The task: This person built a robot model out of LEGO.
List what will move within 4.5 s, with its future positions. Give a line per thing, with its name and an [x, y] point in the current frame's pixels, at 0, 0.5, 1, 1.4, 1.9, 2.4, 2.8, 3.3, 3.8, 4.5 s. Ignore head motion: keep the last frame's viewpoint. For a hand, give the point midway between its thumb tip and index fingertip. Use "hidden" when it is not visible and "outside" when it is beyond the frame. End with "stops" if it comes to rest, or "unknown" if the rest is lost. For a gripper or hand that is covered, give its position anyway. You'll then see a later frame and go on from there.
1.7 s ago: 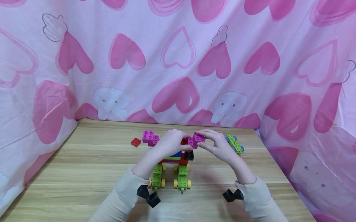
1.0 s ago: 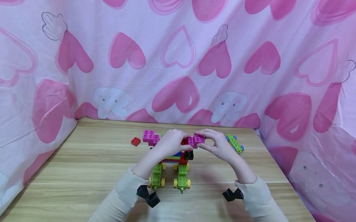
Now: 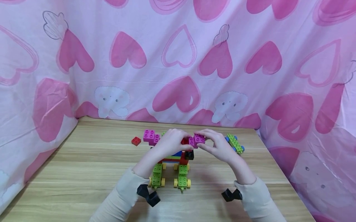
left hand: [194, 143] [194, 144] [194, 144] [194, 144] [194, 142] [192, 137] [170, 121] [138, 115] [135, 127] [134, 138]

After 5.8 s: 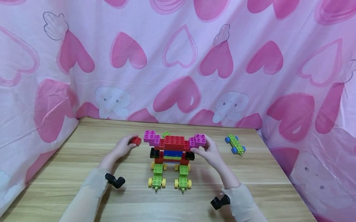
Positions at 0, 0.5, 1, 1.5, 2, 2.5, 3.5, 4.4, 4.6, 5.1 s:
small red square brick: [136, 141] [137, 130] [142, 115] [157, 118] [170, 127] [177, 131] [177, 136] stops
left hand: [136, 140] [137, 130] [142, 115] [158, 119] [170, 127] [176, 133] [174, 135] unknown
right hand: [192, 143] [193, 144] [194, 142] [195, 136] [189, 130] [180, 133] [177, 138] stops

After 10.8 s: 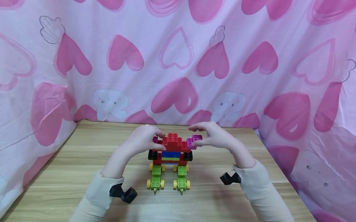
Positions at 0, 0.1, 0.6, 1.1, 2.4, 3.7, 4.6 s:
right hand: [191, 137] [190, 139] [189, 142] [193, 126] [165, 138] [163, 141] [168, 142]

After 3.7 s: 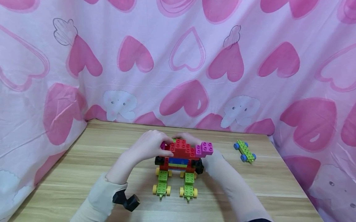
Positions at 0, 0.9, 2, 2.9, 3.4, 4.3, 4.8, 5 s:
small lime green square brick: [175, 139] hidden [196, 128] [188, 131] [182, 139] stops
right hand: [171, 145] [176, 146] [194, 128] [185, 132] [180, 139] [179, 142] stops

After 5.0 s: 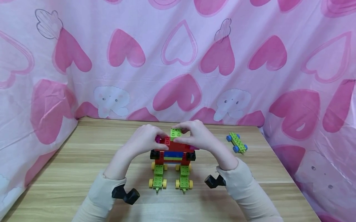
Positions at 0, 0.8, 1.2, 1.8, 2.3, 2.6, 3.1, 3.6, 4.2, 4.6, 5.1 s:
left hand: [169, 145] [169, 145] [169, 145] [169, 145] [169, 145] [170, 143] [174, 136] stops
right hand: [173, 136] [172, 137] [173, 138] [173, 137] [175, 136] [191, 128] [230, 123] [242, 131] [241, 139] [239, 142] [239, 142]

